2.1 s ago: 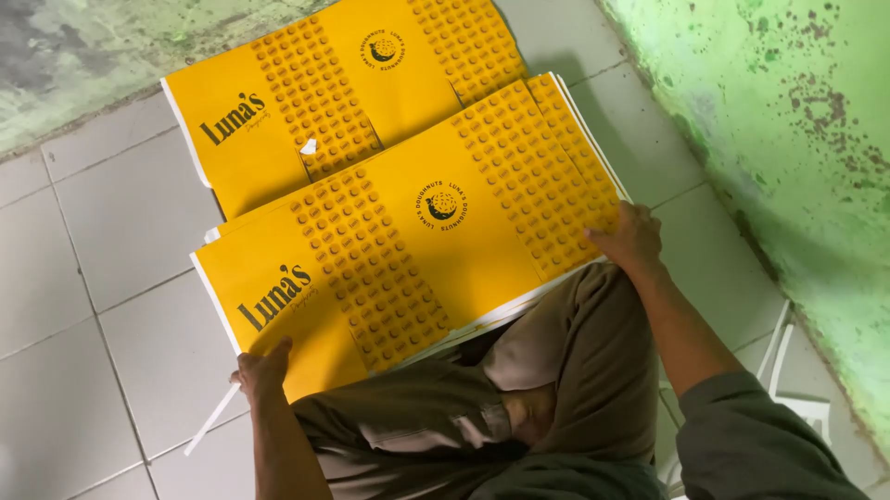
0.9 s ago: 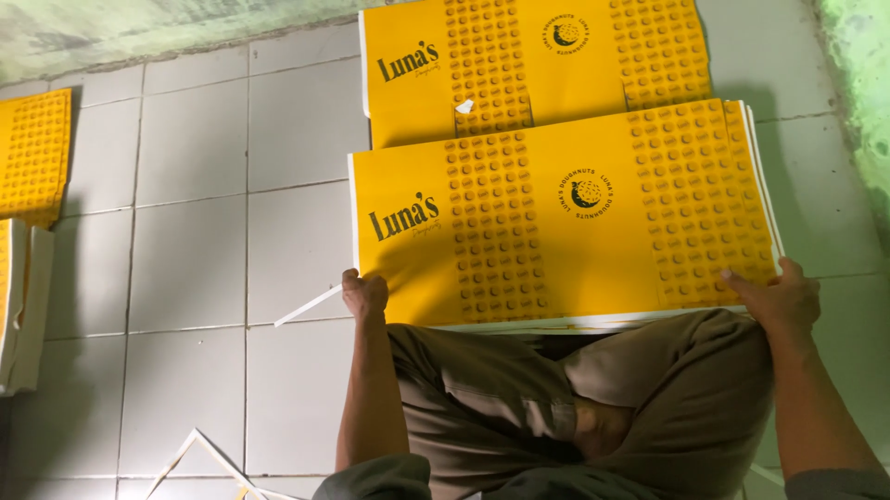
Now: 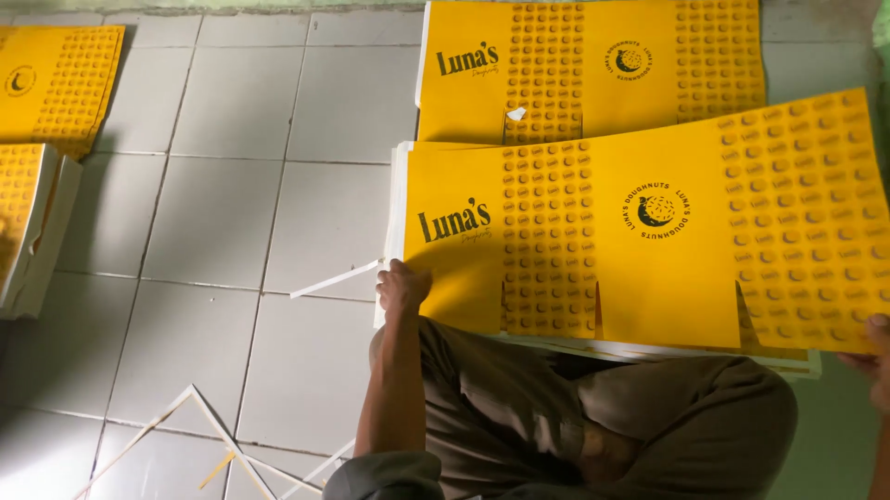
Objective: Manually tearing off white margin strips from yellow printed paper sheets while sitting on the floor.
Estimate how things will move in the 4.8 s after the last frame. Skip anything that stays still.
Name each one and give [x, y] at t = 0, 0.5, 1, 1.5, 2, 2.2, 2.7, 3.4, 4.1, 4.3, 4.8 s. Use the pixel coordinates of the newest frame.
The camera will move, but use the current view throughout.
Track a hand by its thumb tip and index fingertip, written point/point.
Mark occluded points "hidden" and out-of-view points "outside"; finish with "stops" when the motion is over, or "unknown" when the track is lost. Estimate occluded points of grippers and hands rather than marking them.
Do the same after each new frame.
yellow printed paper sheet: [633, 233] [596, 214] [596, 167] [617, 91] [597, 63] [601, 62] [591, 62] [598, 71] stops
left hand: [423, 277]/[401, 271] [419, 258]/[387, 260] [412, 199]/[388, 206] [446, 180]/[414, 143] [439, 141]/[404, 122] [435, 136]/[409, 124] [426, 139]/[410, 127] [407, 267]/[387, 244] [406, 259]/[391, 262] [407, 262]/[388, 258] [427, 265]/[401, 256]
right hand: [865, 313]/[873, 298] [788, 299]/[786, 300] [789, 257]/[780, 259] [793, 175]/[797, 177] [774, 147]/[779, 144] [775, 145]/[778, 143] [776, 134]/[787, 131] [772, 315]/[790, 314] [756, 320]/[808, 321] [758, 319]/[810, 327] [759, 317]/[813, 329]

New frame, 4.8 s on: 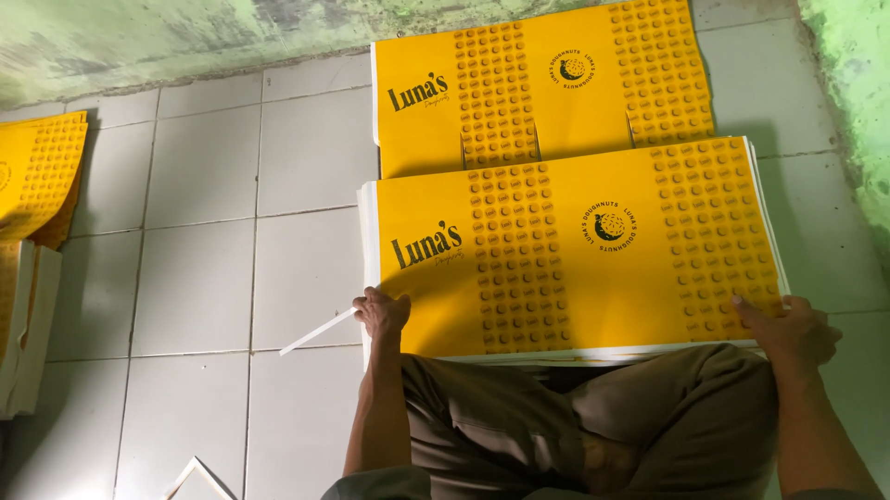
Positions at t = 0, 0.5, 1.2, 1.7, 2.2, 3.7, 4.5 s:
yellow printed paper sheet: [573, 251] [573, 251] [573, 251] [580, 253] [581, 254] [611, 312] [594, 294]
white paper margin strip: hidden hidden hidden hidden hidden [621, 432] [610, 401]
left hand: [403, 302]/[378, 296] [402, 301]/[377, 296] [403, 295]/[380, 291] [555, 360]/[570, 348] [431, 317]/[433, 321] [433, 295]/[448, 325] [452, 329]/[454, 329]
right hand: [733, 300]/[788, 304] [739, 300]/[797, 303] [784, 318]/[804, 314] [835, 270]/[837, 273] [869, 282]/[861, 278] [445, 285]/[442, 262] [461, 231]/[468, 237]

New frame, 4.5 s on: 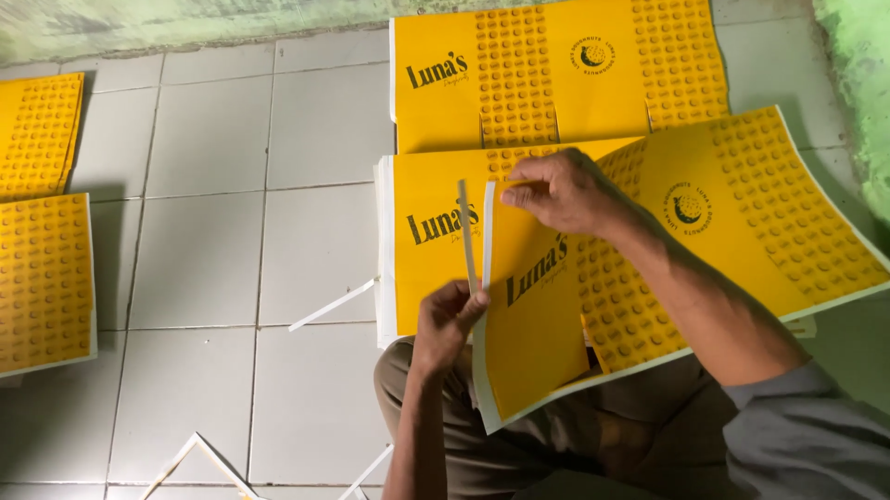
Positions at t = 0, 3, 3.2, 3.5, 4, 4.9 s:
yellow printed paper sheet: [647, 257] [631, 208] [627, 216] [631, 215] [636, 218] [604, 223]
white paper margin strip: [654, 365] [589, 311] [598, 309] [606, 312] [623, 310] [617, 314]
left hand: [492, 294]/[492, 295] [519, 292]/[522, 301] [523, 292]/[529, 310] [543, 303]/[530, 297] [569, 290]/[555, 287] [569, 286]/[559, 297]

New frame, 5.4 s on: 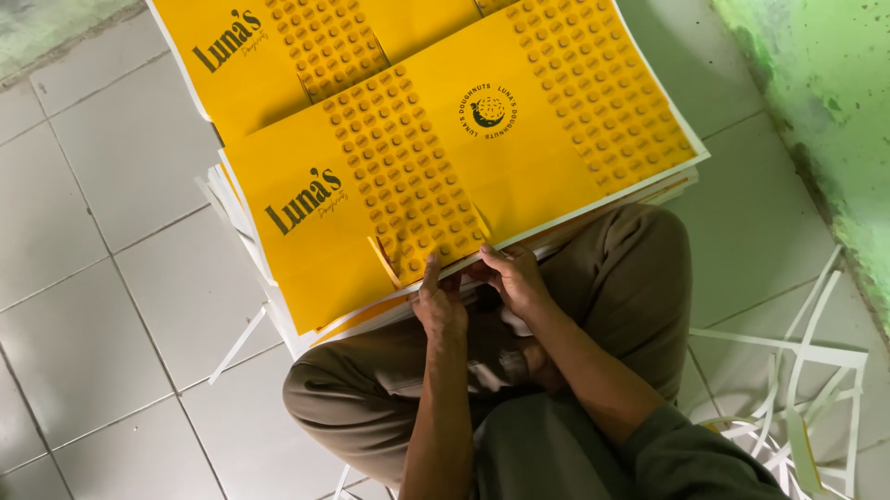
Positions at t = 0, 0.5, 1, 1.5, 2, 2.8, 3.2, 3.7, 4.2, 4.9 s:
yellow printed paper sheet: [453, 157] [451, 166] [448, 166] [435, 165] [383, 174] [364, 185] [364, 184] [355, 191] [357, 194] [358, 198]
white paper margin strip: [496, 247] [494, 256] [493, 257] [482, 255] [436, 268] [419, 275] [415, 278] [404, 291] stops
left hand: [433, 249]/[432, 258] [426, 246]/[427, 253] [443, 246]/[447, 253] [454, 242]/[453, 246] [397, 263]/[400, 273] [475, 234]/[483, 234] [463, 234]/[467, 233] [521, 221]/[536, 226] [527, 221]/[533, 229] [535, 221]/[534, 227]
right hand: [469, 247]/[477, 252] [471, 256]/[473, 255] [474, 251]/[473, 258] [488, 243]/[495, 244] [519, 225]/[524, 233] [530, 218]/[524, 236] [539, 209]/[552, 229] [552, 217]/[552, 220] [565, 221]/[562, 223] [559, 196]/[565, 205]

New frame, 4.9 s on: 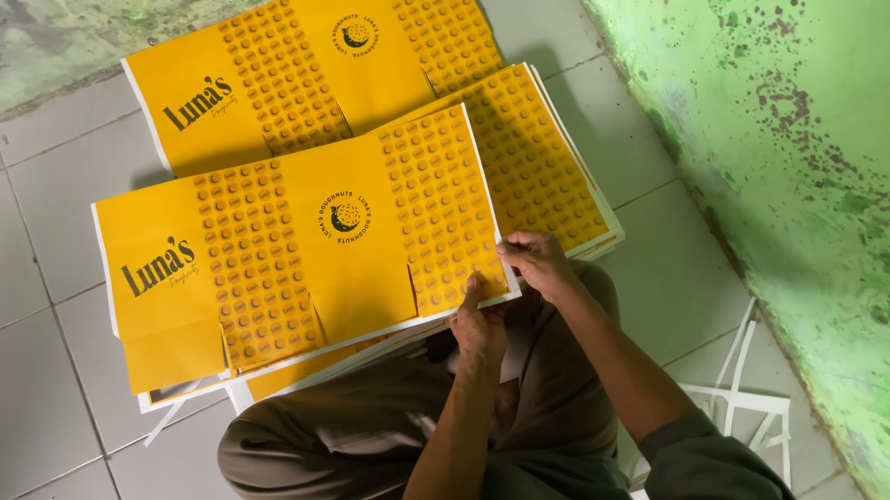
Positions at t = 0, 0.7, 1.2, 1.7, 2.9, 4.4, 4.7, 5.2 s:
yellow printed paper sheet: [303, 250] [313, 239] [316, 240] [319, 229] [334, 212] [331, 250] [333, 244] [344, 242]
white paper margin strip: [348, 343] [350, 339] [354, 341] [355, 336] [388, 313] [373, 347] [379, 341] [386, 337]
left hand: [471, 272]/[473, 277] [474, 281]/[470, 283] [474, 287]/[467, 290] [471, 285]/[469, 284] [421, 174]/[352, 131] [464, 135]/[428, 153] [457, 123]/[421, 139] [440, 109]/[417, 125]
right hand: [493, 249]/[499, 257] [498, 233]/[502, 243] [500, 227]/[509, 243] [498, 216]/[500, 238] [478, 208]/[484, 211] [481, 111]/[485, 120] [489, 144]/[495, 154] [509, 184]/[508, 195]

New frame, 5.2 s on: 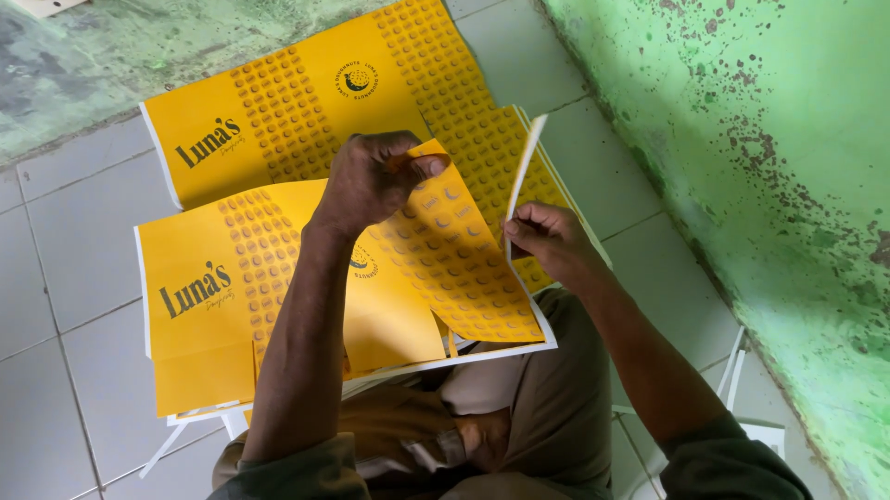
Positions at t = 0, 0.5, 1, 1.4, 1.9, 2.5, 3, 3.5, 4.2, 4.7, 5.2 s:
yellow printed paper sheet: [348, 282] [356, 285] [352, 291] [354, 290] [354, 291] [355, 280] [346, 269] [356, 261] stops
white paper margin strip: [385, 374] [403, 376] [403, 376] [405, 377] [406, 375] [412, 363] [445, 336] [404, 368] [353, 350] [429, 347] [694, 432]
left hand: [438, 162]/[417, 176] [439, 149]/[418, 165] [430, 139]/[412, 152] [429, 138]/[410, 156] [430, 136]/[410, 154] [437, 107]/[390, 130] [440, 366]/[426, 320] [422, 373]/[433, 360] [341, 363]/[343, 355] [405, 358]/[401, 343] [695, 482]/[705, 434]
right hand: [503, 229]/[503, 238] [520, 233]/[521, 241] [535, 261]/[536, 259] [540, 260]/[538, 269] [541, 263]/[540, 272] [546, 278]/[552, 270] [581, 251]/[593, 242] [448, 331]/[477, 310] [430, 337]/[434, 294] [482, 328]/[475, 305] [699, 423]/[713, 408]

